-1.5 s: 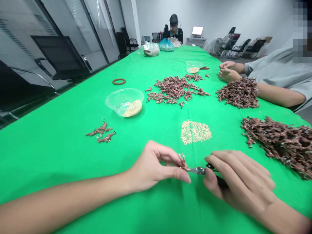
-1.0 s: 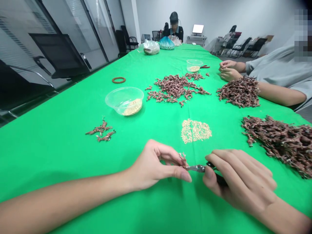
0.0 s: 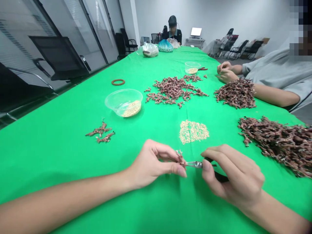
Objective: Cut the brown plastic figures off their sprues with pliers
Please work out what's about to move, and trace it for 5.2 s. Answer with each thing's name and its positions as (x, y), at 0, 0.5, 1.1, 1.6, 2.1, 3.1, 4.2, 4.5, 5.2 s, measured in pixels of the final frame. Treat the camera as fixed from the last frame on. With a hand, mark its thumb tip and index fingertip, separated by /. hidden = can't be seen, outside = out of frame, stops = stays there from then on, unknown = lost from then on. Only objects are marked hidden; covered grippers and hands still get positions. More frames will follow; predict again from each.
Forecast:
black-handled cutting pliers: (199, 164) (197, 167) (196, 166) (200, 163) (197, 167) (196, 166) (196, 171) (197, 170) (198, 165)
left hand: (187, 178)/(183, 167) (188, 183)/(183, 170) (188, 177)/(185, 167) (188, 175)/(185, 165) (187, 179)/(182, 167) (187, 179)/(183, 167) (190, 177)/(188, 174) (192, 178)/(188, 172) (187, 180)/(183, 166)
right hand: (206, 161)/(204, 158) (202, 165)/(201, 161) (202, 161)/(203, 170) (202, 158)/(208, 173) (203, 162)/(201, 159) (200, 163)/(201, 159) (195, 166)/(210, 185) (197, 166)/(204, 186) (204, 163)/(204, 158)

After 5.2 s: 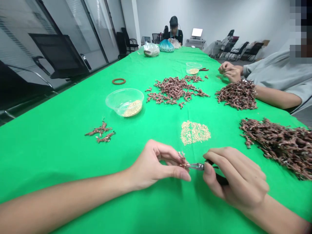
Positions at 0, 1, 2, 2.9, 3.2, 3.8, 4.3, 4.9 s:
black-handled cutting pliers: (200, 167) (198, 168) (201, 163) (197, 165) (197, 169) (201, 162) (195, 158) (193, 156)
brown plastic figure on sprue: (183, 161) (182, 161) (183, 156) (182, 158) (182, 162) (181, 155) (179, 151) (179, 152)
left hand: (190, 183)/(185, 168) (190, 182)/(186, 170) (190, 177)/(185, 163) (190, 177)/(184, 167) (192, 180)/(191, 169) (191, 168)/(189, 158) (189, 159)/(179, 152) (190, 163)/(177, 153)
right hand: (206, 165)/(206, 160) (203, 165)/(204, 171) (205, 160)/(205, 156) (202, 162)/(202, 164) (195, 163)/(210, 184) (201, 156)/(206, 169) (199, 156)/(197, 158) (197, 154)/(197, 157)

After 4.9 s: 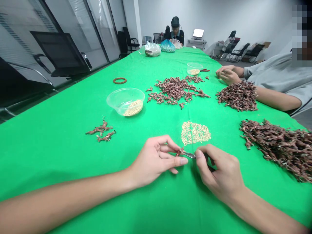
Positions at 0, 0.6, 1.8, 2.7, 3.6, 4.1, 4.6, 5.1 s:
black-handled cutting pliers: (194, 157) (192, 157) (194, 158) (198, 167) (196, 160) (197, 159) (197, 165) (198, 170)
brown plastic figure on sprue: (180, 152) (181, 153) (181, 153) (182, 163) (182, 159) (182, 158) (183, 166) (185, 172)
left hand: (190, 164)/(178, 153) (190, 162)/(179, 154) (191, 164)/(184, 153) (193, 169)/(190, 160) (191, 170)/(186, 160) (189, 161)/(189, 151) (186, 167)/(180, 165) (187, 172)/(187, 173)
right hand: (198, 154)/(197, 157) (196, 155)/(197, 158) (196, 153)/(201, 166) (195, 158)/(201, 183) (199, 161)/(202, 155) (200, 159)/(206, 156) (201, 164)/(206, 160) (198, 163)/(214, 185)

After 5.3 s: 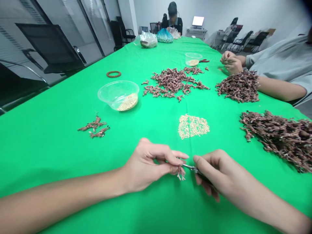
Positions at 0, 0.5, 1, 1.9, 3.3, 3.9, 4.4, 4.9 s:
black-handled cutting pliers: (195, 170) (195, 160) (195, 160) (193, 166) (194, 164) (199, 160) (196, 162) (196, 162)
brown plastic figure on sprue: (180, 171) (179, 160) (178, 163) (179, 168) (179, 167) stops
left hand: (184, 169)/(183, 173) (185, 165)/(185, 155) (186, 166)/(188, 157) (178, 169)/(193, 163) (181, 166)/(190, 160) (179, 163)/(188, 159) (182, 168)/(191, 160) (184, 169)/(190, 161)
right hand: (190, 159)/(198, 185) (199, 159)/(201, 154) (199, 158)/(202, 153) (193, 159)/(203, 182) (198, 161)/(201, 164) (203, 157)/(204, 153) (199, 161)/(204, 156) (200, 160)/(204, 155)

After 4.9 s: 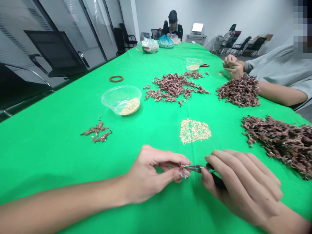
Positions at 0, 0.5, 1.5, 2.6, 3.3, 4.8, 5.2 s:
black-handled cutting pliers: (199, 169) (197, 170) (202, 171) (200, 173) (204, 164) (196, 168) (198, 172)
left hand: (187, 176)/(193, 167) (189, 177)/(191, 171) (184, 177)/(195, 170) (191, 179)/(192, 176) (187, 172)/(190, 163) (191, 172)/(190, 168) (189, 177)/(192, 168)
right hand: (203, 167)/(207, 162) (201, 169)/(207, 167) (207, 167)/(208, 163) (203, 176)/(210, 173) (209, 160)/(208, 163) (201, 162)/(206, 173) (197, 165)/(218, 185)

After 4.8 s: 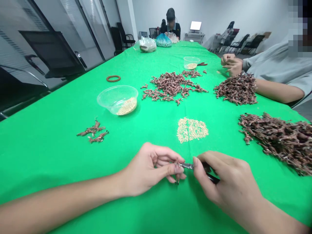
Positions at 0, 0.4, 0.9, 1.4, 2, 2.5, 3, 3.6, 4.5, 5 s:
black-handled cutting pliers: (192, 167) (193, 170) (199, 159) (199, 158) (199, 164) (197, 162) (196, 162) (200, 172) (193, 162) (193, 162)
brown plastic figure on sprue: (177, 170) (178, 171) (176, 158) (175, 152) (181, 157) (181, 158) (182, 157) (185, 162) (179, 159) (180, 160)
left hand: (187, 171)/(186, 166) (184, 176)/(188, 167) (181, 164)/(180, 148) (180, 158)/(186, 151) (182, 165)/(183, 158) (181, 165)/(186, 161) (182, 165)/(185, 160) (186, 170)/(190, 168) (181, 158)/(186, 166) (182, 160)/(186, 165)
right hand: (197, 161)/(202, 171) (193, 164)/(213, 183) (200, 152)/(207, 168) (203, 155)/(200, 161) (204, 161)/(202, 162) (202, 160)/(202, 162) (200, 158)/(200, 162) (196, 162)/(201, 189) (194, 164)/(201, 157) (194, 164)/(202, 158)

